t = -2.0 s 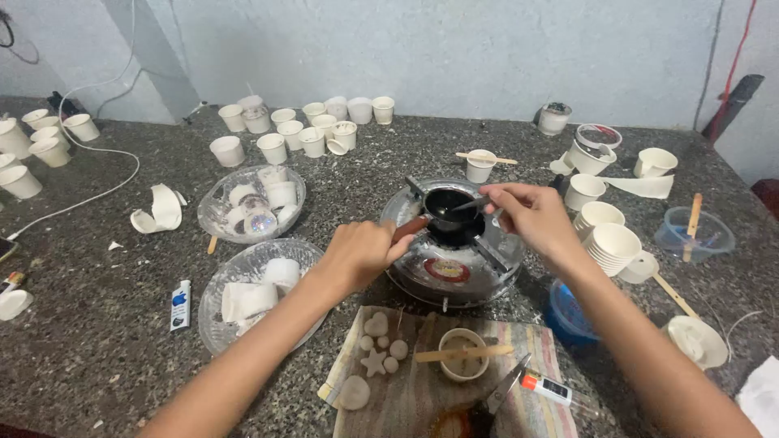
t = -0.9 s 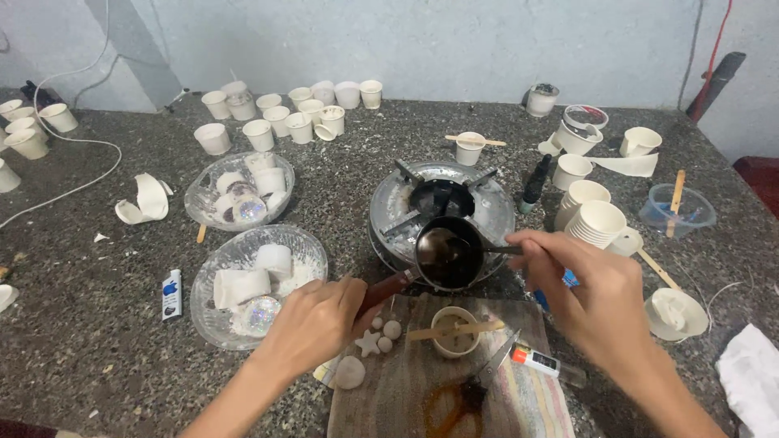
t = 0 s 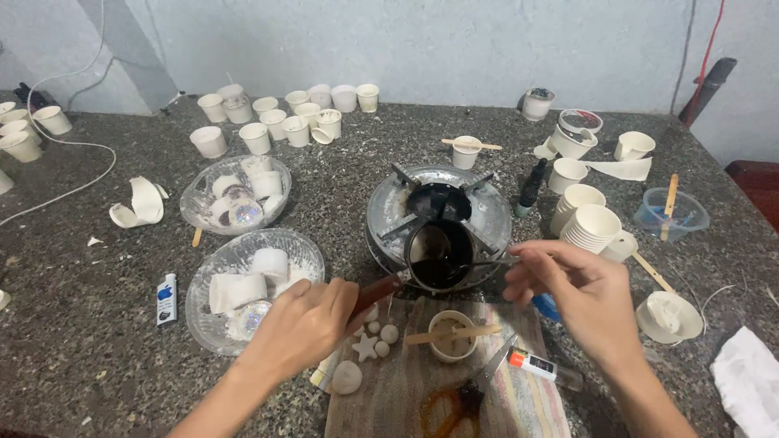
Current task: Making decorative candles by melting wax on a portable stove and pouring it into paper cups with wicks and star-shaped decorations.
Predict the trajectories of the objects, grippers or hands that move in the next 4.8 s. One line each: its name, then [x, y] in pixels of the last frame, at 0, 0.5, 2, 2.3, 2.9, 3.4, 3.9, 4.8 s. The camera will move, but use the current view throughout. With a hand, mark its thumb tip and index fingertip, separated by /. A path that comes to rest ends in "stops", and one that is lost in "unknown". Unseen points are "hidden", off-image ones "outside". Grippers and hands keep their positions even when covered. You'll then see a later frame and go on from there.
small black saucepan with wooden handle: [437, 255] [440, 256] [417, 248] [420, 250] [425, 260] [439, 258] [436, 260] [422, 254]
metal spoon: [481, 264] [491, 262] [493, 308] [494, 306] [507, 292] [486, 260] [478, 270] [497, 307]
left hand: [370, 306]/[345, 305] [367, 300]/[349, 298] [357, 307]/[331, 306] [356, 310]/[331, 308] [357, 313]/[337, 311] [353, 293]/[353, 293] [368, 312]/[352, 306] [355, 311]/[334, 311]
right hand: [527, 254]/[508, 253] [543, 245]/[518, 256] [557, 290]/[541, 299] [556, 283]/[537, 295] [576, 277]/[557, 277] [535, 235]/[511, 251] [543, 260]/[526, 268] [551, 291]/[532, 300]

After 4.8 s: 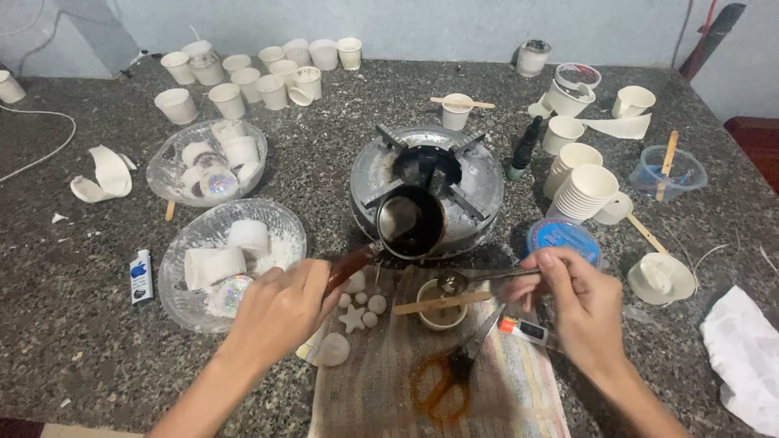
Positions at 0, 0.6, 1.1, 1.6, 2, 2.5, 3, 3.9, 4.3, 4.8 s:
small black saucepan with wooden handle: [408, 223] [424, 234] [428, 235] [403, 217] [408, 220] [429, 247] [435, 251] [433, 257] [436, 260] [439, 261]
metal spoon: [487, 276] [476, 229] [463, 247] [482, 270] [484, 281] [488, 246] [484, 262] [483, 269] [488, 278] [489, 290]
left hand: [339, 285]/[316, 285] [317, 276]/[331, 278] [342, 282]/[342, 288] [341, 279]/[314, 285] [341, 282]/[317, 285] [330, 284]/[337, 275] [322, 284]/[339, 269] [331, 290]/[341, 281] [342, 289]/[343, 281] [340, 287]/[344, 282]
right hand: [545, 258]/[524, 268] [537, 212]/[507, 224] [524, 232]/[504, 242] [547, 250]/[525, 259] [538, 270]/[512, 273] [565, 239]/[535, 238] [536, 265]/[513, 264] [539, 272]/[517, 271] [541, 289]/[519, 286] [549, 301]/[531, 296]

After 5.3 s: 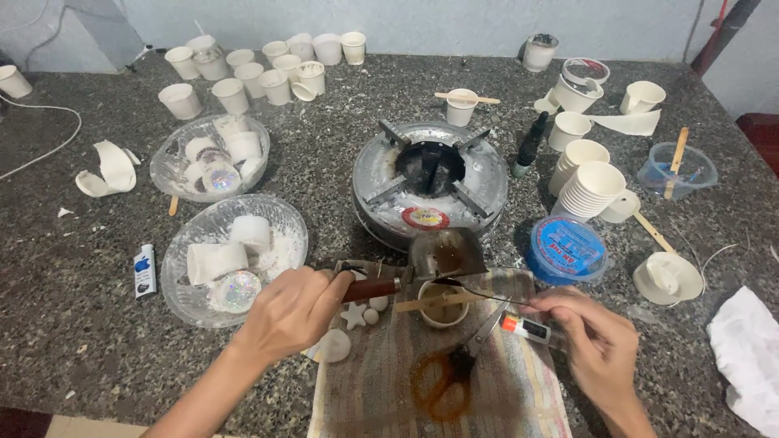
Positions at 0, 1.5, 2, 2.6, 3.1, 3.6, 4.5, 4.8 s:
small black saucepan with wooden handle: [444, 255] [447, 259] [446, 256] [448, 255] [446, 246] [432, 142] [427, 166] [429, 164]
metal spoon: [493, 297] [495, 299] [495, 293] [497, 297] [501, 275] [469, 155] [452, 177] [454, 174]
left hand: [325, 279]/[345, 273] [347, 280]/[349, 278] [346, 277]/[346, 275] [346, 273]/[342, 278] [329, 270]/[347, 269] [369, 193]/[352, 193] [377, 204]/[357, 193] [376, 212]/[352, 189]
right hand: [557, 306]/[536, 306] [560, 308]/[538, 307] [562, 304]/[542, 304] [561, 309]/[540, 309] [566, 291]/[549, 280] [512, 150]/[500, 150] [474, 178]/[475, 161] [502, 227]/[524, 191]

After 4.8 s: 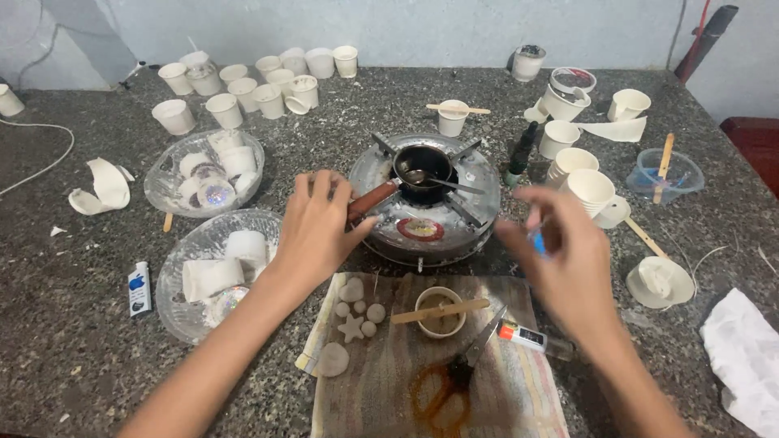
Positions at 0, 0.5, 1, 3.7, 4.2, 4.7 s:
paper cup with wick and wooden stick: [439, 311] [438, 311] [451, 310] [499, 111] [513, 115] [513, 115]
left hand: [370, 222]/[345, 199] [332, 258]/[312, 231] [334, 301]/[321, 277] unknown
right hand: [493, 234]/[513, 198] [436, 340]/[449, 292] [451, 340]/[466, 293] [503, 120]/[524, 86] [554, 79]/[569, 31] [614, 240]/[622, 180]

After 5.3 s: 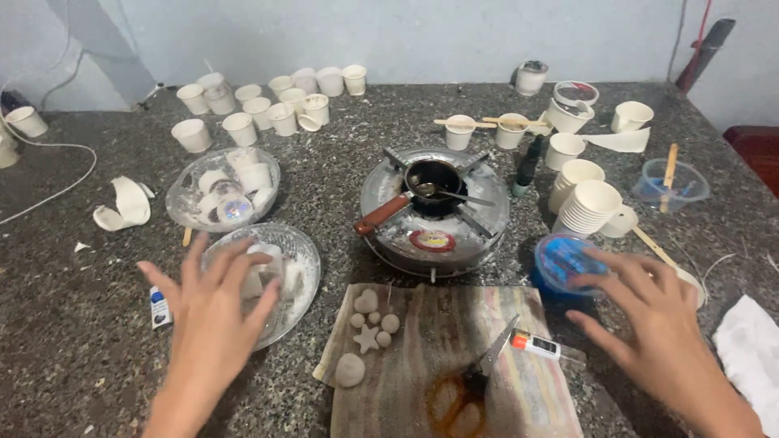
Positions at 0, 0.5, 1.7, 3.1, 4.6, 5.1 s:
small black saucepan with wooden handle: [431, 186] [431, 186] [431, 169] [443, 314] [450, 319] [447, 311]
metal spoon: [454, 195] [454, 195] [447, 155] [478, 311] [473, 322] [481, 315]
left hand: [281, 287]/[267, 264] [330, 310]/[321, 293] [372, 216]/[347, 214] [393, 370]/[369, 362] [407, 375]/[381, 377] [407, 368]/[388, 354]
right hand: [574, 321]/[571, 287] [566, 300]/[568, 273] [472, 146]/[459, 148] [516, 301]/[498, 300] [516, 315]/[504, 307] [553, 354]/[562, 333]

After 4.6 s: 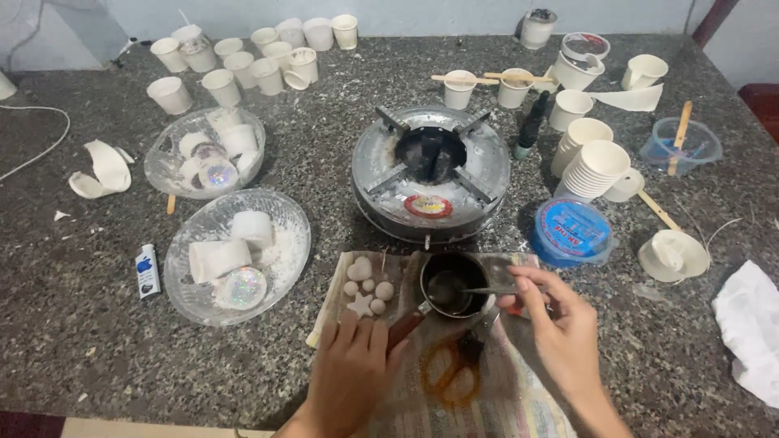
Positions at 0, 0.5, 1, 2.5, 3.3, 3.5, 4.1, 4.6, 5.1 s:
small black saucepan with wooden handle: [453, 286] [450, 278] [452, 270] stops
scissors with amber handles: [469, 346] [469, 346] [469, 346] hidden [479, 343] [481, 348] [488, 347] stops
small white wax ball: [383, 290] [383, 290] [383, 290] [390, 258] [450, 266] [450, 265] [457, 254] [452, 253] [450, 248]
left hand: [407, 341]/[380, 342] [407, 334]/[387, 320] [339, 301]/[338, 286] [391, 280]/[381, 251] [454, 277]/[446, 260] [453, 274]/[449, 260] [460, 260]/[458, 253] [456, 256]/[454, 251] [454, 253]/[452, 247]
right hand: [521, 282]/[509, 273] [558, 322]/[569, 301] [522, 373]/[513, 359] unknown

